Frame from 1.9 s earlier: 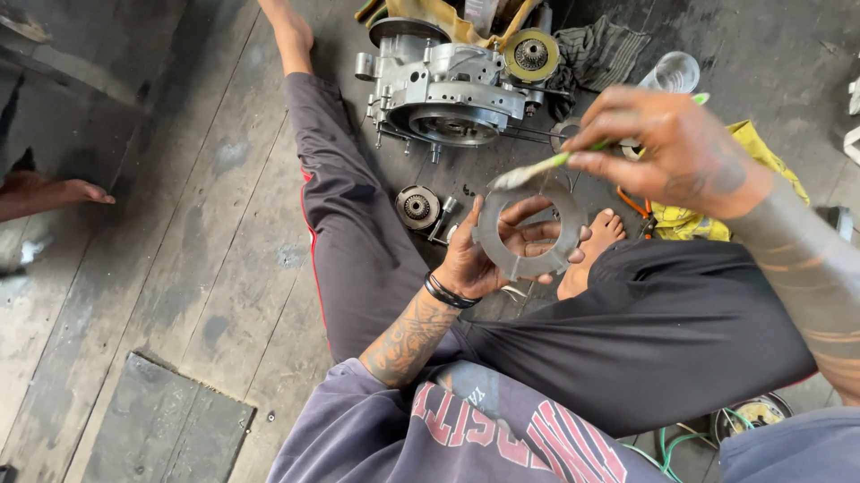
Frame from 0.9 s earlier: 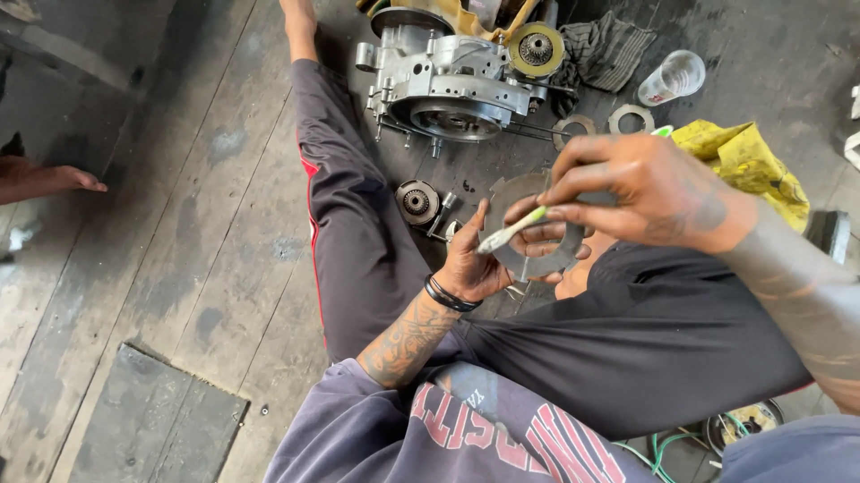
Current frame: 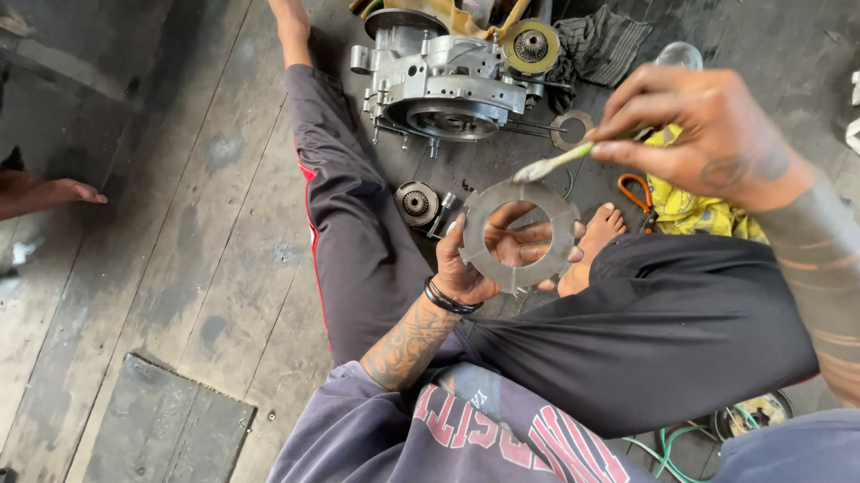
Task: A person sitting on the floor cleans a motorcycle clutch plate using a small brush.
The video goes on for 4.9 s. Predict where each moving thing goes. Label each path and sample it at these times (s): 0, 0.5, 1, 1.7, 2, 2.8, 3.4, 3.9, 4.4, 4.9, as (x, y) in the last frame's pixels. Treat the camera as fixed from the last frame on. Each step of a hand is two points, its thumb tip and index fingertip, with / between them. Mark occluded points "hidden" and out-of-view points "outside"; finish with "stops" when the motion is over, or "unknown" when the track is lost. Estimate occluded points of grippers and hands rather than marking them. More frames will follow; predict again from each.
gray metal clutch plate with tabs: (519, 235) (516, 238) (521, 244) (533, 252) (534, 253) (535, 239) (528, 233) (521, 224) (512, 220) (507, 217)
green and white toothbrush: (611, 141) (621, 141) (622, 150) (603, 161) (592, 174) (592, 172) (569, 217) (581, 208) (593, 197) (602, 191)
left hand: (462, 217)/(529, 205) (459, 219)/(528, 209) (462, 230)/(530, 217) (479, 231)/(546, 226) (481, 231)/(549, 228) (482, 212)/(552, 214) (480, 208)/(540, 206) (473, 199)/(539, 199) (462, 194)/(529, 194) (456, 194)/(523, 191)
right hand: (605, 155)/(598, 143) (613, 154)/(603, 140) (611, 164)/(601, 147) (593, 180)/(586, 165) (587, 190)/(578, 175) (580, 189)/(572, 177) (565, 233)/(554, 226) (572, 225)/(566, 218) (590, 216)/(579, 206) (598, 212)/(586, 202)

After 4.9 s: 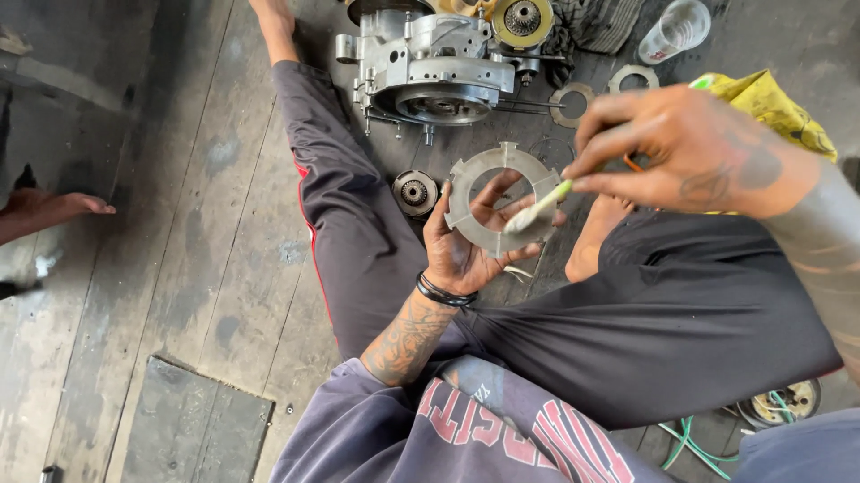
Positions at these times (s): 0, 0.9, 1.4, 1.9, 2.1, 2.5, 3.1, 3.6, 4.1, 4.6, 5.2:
gray metal clutch plate with tabs: (503, 200) (501, 197) (493, 197) (492, 204) (490, 204) (491, 211) (493, 213) (491, 217) (509, 235) (515, 240) (518, 240)
green and white toothbrush: (595, 166) (603, 187) (615, 187) (616, 173) (641, 131) (632, 149) (650, 130) (648, 138) (630, 146) (618, 157) (624, 142)
left hand: (448, 181)/(517, 171) (448, 179)/(516, 176) (441, 180)/(509, 176) (441, 184)/(516, 182) (438, 186)/(508, 184) (442, 190)/(513, 190) (437, 195)/(514, 188) (434, 198)/(513, 194) (457, 200)/(531, 216) (464, 207)/(538, 210) (467, 207)/(543, 219)
right hand: (592, 190)/(579, 180) (591, 210)/(592, 207) (606, 205)/(600, 204) (611, 190)/(598, 183) (622, 162)/(612, 151) (622, 171)/(612, 162) (634, 152)/(626, 140) (626, 164)/(621, 150) (620, 163)/(607, 155) (604, 178)/(596, 171) (607, 163)/(598, 153)

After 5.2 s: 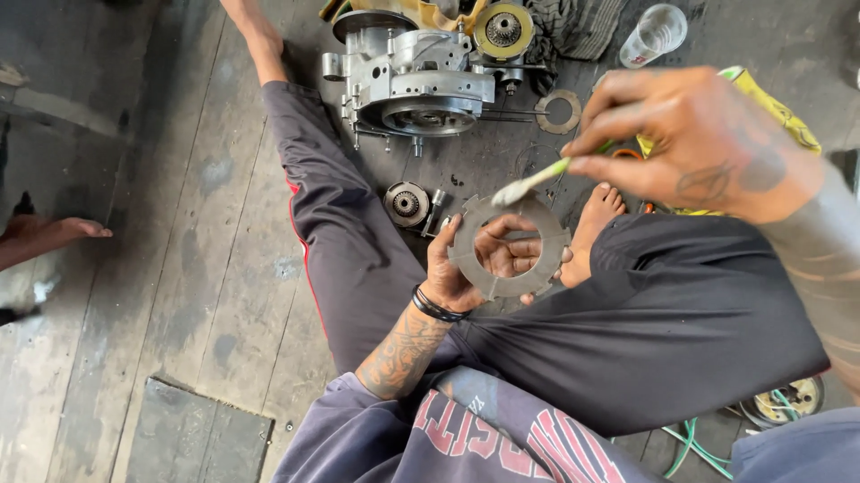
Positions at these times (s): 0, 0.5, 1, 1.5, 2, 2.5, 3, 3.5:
green and white toothbrush: (602, 146) (606, 144) (595, 140) (595, 138) (589, 138) (569, 170) (602, 119) (564, 158)
left hand: (457, 215)/(531, 225) (447, 219)/(519, 215) (444, 234)/(515, 209) (444, 238)/(512, 210) (447, 238)/(518, 207) (453, 244)/(524, 207) (455, 242)/(529, 212) (456, 240)/(524, 206)
right hand: (588, 167)/(578, 158) (589, 165)/(581, 152) (573, 162)/(575, 145) (577, 160)/(572, 140) (571, 158)/(563, 136) (562, 188)/(545, 174) (588, 138)/(574, 125) (551, 181)/(540, 170)

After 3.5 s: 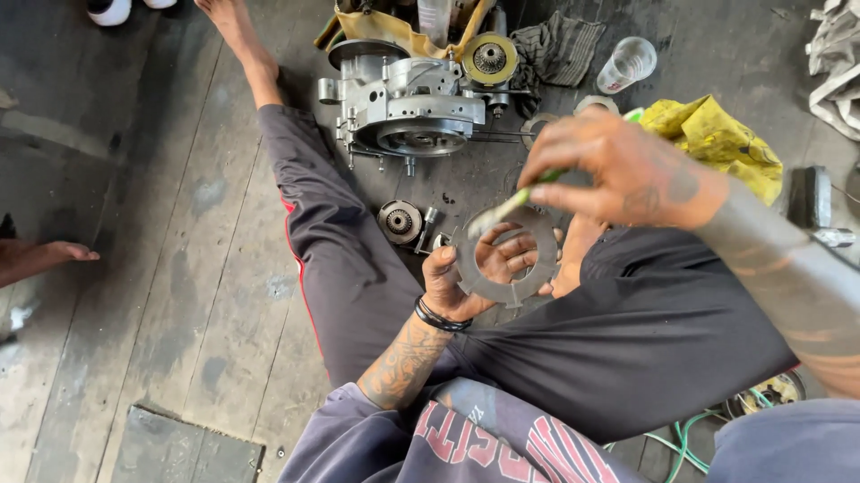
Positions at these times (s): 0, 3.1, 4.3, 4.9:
gray metal clutch plate with tabs: (507, 254) (388, 137) (482, 194) (506, 199)
green and white toothbrush: (551, 177) (626, 151) (538, 184) (547, 196)
left hand: (450, 255)/(515, 222) (345, 146)/(389, 115) (442, 181)/(485, 165) (465, 186)/(509, 174)
right hand: (539, 198)/(530, 188) (619, 173)/(632, 164) (529, 182)/(526, 171) (537, 189)/(530, 181)

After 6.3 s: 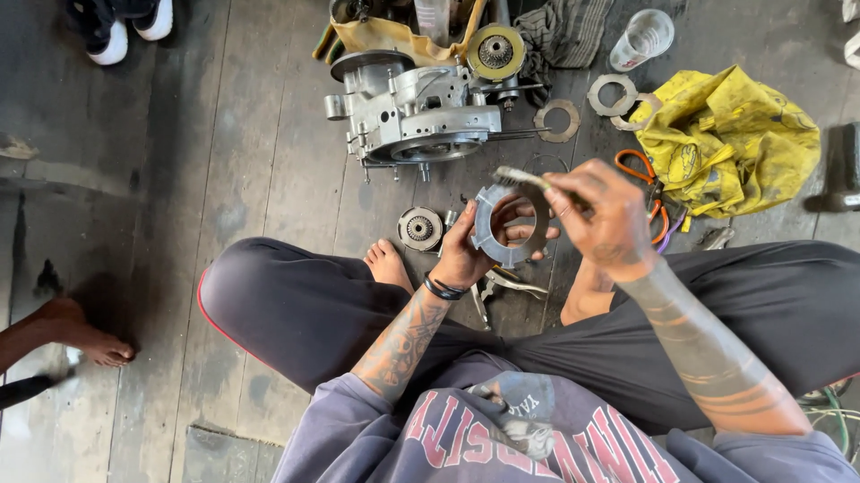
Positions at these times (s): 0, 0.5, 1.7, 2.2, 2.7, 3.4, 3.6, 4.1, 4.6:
gray metal clutch plate with tabs: (512, 221) (510, 218) (507, 216) (503, 215) (494, 199) (504, 206) (519, 218) (503, 205) (502, 204)
green and white toothbrush: (560, 192) (542, 216) (539, 221) (549, 209) (538, 215) (546, 216) (546, 214) (557, 206) (544, 209)
left hand: (466, 200)/(522, 192) (465, 201)/(517, 196) (459, 198)/(514, 192) (457, 196)/(507, 192) (452, 188)/(495, 179) (454, 188)/(508, 180) (478, 198)/(524, 192) (450, 193)/(501, 181) (459, 193)/(503, 180)
right hand: (549, 192)/(543, 185) (536, 211)/(532, 208) (532, 217)/(529, 212) (536, 212)/(531, 206) (527, 212)/(522, 205) (536, 215)/(532, 207) (534, 215)/(530, 206) (546, 207)/(543, 197) (529, 210)/(527, 205)

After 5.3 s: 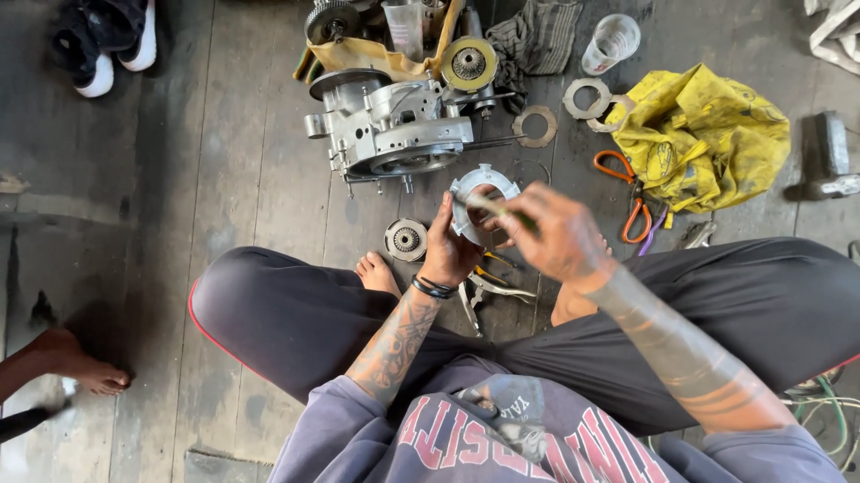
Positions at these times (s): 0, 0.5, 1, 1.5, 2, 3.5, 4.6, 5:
green and white toothbrush: (516, 217) (532, 193) (514, 214) (526, 195) (532, 190) (526, 202) (531, 194) (528, 203)
right hand: (507, 216)/(504, 211) (518, 199)/(515, 197) (507, 211)/(504, 207) (516, 201)/(511, 198) (521, 191)/(515, 192) (512, 203)/(509, 200) (520, 200)/(516, 195) (516, 207)/(513, 202)

